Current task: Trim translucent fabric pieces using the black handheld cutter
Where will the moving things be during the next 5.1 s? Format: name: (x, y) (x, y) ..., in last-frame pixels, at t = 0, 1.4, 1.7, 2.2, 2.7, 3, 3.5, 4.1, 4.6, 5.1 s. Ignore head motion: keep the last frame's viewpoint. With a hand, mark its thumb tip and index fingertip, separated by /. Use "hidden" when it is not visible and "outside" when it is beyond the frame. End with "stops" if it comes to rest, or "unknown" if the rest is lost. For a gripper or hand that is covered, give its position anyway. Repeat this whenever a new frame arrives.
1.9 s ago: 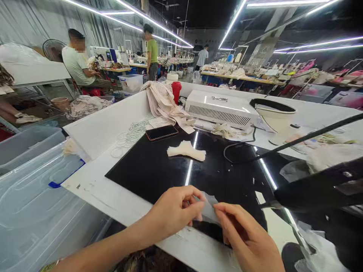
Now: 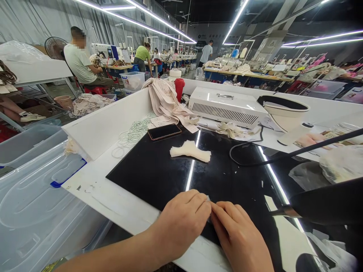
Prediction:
translucent fabric piece: (209, 204) (218, 223) (217, 223) (218, 225) (218, 225) (218, 225) (216, 223) (217, 218) (227, 225) (225, 226)
black handheld cutter: (331, 202) (332, 185) (315, 177) (313, 177) (307, 173) (302, 171) (294, 167) (358, 220) outside outside
left hand: (203, 209)/(208, 210) (215, 226)/(212, 218) (213, 221)/(211, 217) (213, 221)/(211, 221) (209, 221)/(210, 223) (209, 219)/(209, 224) (212, 221)/(208, 224) (213, 217)/(213, 213) (224, 221)/(216, 229) (214, 221)/(216, 231)
right hand: (212, 212)/(206, 205) (329, 175)/(341, 141) (262, 171)/(303, 146) (255, 173)/(305, 150) (254, 170)/(294, 149) (249, 167)/(285, 149) (244, 165)/(281, 143) (308, 201)/outside (322, 218)/outside (322, 215)/outside

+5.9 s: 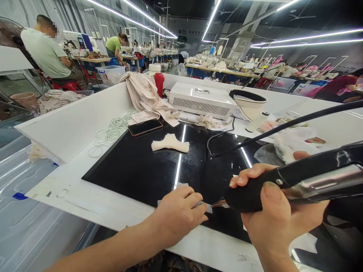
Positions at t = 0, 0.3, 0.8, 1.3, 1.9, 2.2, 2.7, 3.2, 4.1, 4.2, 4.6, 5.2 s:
translucent fabric piece: (204, 206) (204, 205) (204, 205) (204, 204) (185, 198) (184, 193) (181, 200) (180, 202) (181, 204) (181, 203) (176, 203) (187, 197)
black handheld cutter: (295, 180) (297, 179) (294, 177) (298, 182) (252, 175) (238, 162) (222, 160) (223, 163) (219, 161) (218, 167) (214, 172) (244, 168)
left hand: (209, 212)/(202, 209) (208, 218)/(204, 208) (207, 217)/(204, 208) (208, 214)/(206, 207) (166, 206)/(167, 195) (168, 200)/(169, 192) (168, 201)/(168, 202) (163, 205)/(167, 199) (165, 211)/(170, 206) (164, 211)/(169, 205) (161, 208)/(165, 202) (168, 198)/(175, 194)
right hand: (253, 175)/(297, 153) (256, 175)/(299, 154) (257, 172)/(301, 153) (257, 177)/(298, 156) (228, 173)/(254, 144) (210, 162)/(236, 140) (192, 165)/(217, 143) (194, 167)/(218, 144) (190, 164)/(214, 142) (194, 166)/(218, 143) (191, 171)/(217, 147) (230, 160)/(256, 141)

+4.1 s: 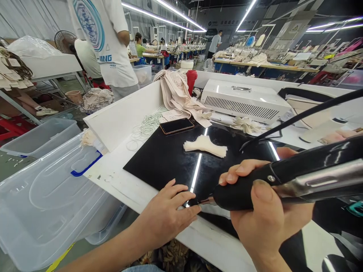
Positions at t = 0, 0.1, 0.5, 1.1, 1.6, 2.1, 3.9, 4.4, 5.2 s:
translucent fabric piece: (214, 210) (214, 209) (210, 209) (221, 205) (227, 210) (227, 210) hidden hidden (213, 192)
black handheld cutter: (290, 176) (289, 183) (285, 188) (327, 190) (331, 181) (311, 180) hidden hidden outside
left hand: (196, 213)/(201, 209) (195, 212)/(199, 207) (193, 209)/(196, 204) (198, 201)/(205, 198) (208, 216)/(229, 200) (210, 221)/(234, 200) unknown
right hand: (245, 173)/(280, 152) (253, 176)/(286, 154) (250, 181)/(285, 158) (309, 177)/(351, 158) (291, 169)/(336, 152) (280, 169)/(322, 154) unknown

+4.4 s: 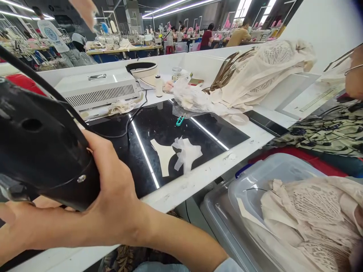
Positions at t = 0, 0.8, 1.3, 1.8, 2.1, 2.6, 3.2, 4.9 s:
translucent fabric piece: hidden (124, 187) (128, 188) (122, 197) (121, 196) (120, 196) (120, 195) (133, 190)
black handheld cutter: hidden (130, 124) (121, 121) (110, 130) (110, 131) (107, 135) (106, 147) (146, 127)

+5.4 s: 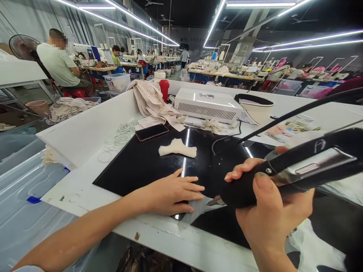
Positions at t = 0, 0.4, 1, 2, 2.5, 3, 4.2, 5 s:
black handheld cutter: (292, 168) (285, 167) (282, 157) (285, 172) (285, 172) (290, 169) (277, 184) (315, 179)
left hand: (194, 214)/(207, 203) (196, 213)/(203, 200) (196, 208)/(208, 201) (194, 216)/(207, 206) (195, 216)/(208, 207) (192, 223)/(208, 209) (191, 225)/(207, 209) (198, 227)/(209, 209)
right hand: (247, 167)/(278, 150) (242, 166)/(274, 147) (239, 158)/(269, 145) (246, 172)/(276, 155) (243, 170)/(275, 155) (247, 170)/(277, 155) (239, 184)/(261, 162) (273, 171)/(307, 156)

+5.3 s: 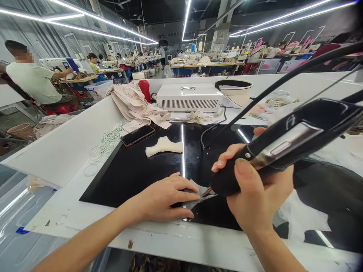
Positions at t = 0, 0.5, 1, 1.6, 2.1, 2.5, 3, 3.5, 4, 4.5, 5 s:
translucent fabric piece: (195, 193) (195, 194) (195, 195) (196, 195) (197, 194) (198, 199) (198, 198) (199, 197) (200, 198) (204, 197) (204, 196)
black handheld cutter: (281, 147) (281, 150) (275, 154) (273, 155) (286, 153) (285, 153) (290, 152) (292, 159) (293, 158) (299, 158) (298, 154)
left hand: (195, 218)/(203, 203) (193, 221)/(203, 210) (192, 220)/(199, 209) (192, 221)/(202, 209) (192, 220)/(201, 210) (198, 215)/(203, 200) (199, 217)/(207, 203) (201, 218)/(209, 206) (203, 217)/(211, 207) (201, 217)/(210, 208) (201, 216)/(209, 207)
right hand: (231, 155)/(252, 146) (229, 161)/(251, 151) (227, 163)/(246, 155) (224, 162)/(239, 157) (235, 159)/(256, 151) (234, 161)/(251, 154) (235, 163)/(253, 156) (234, 169)/(255, 158) (238, 168)/(258, 152) (248, 162)/(270, 147) (242, 161)/(264, 151)

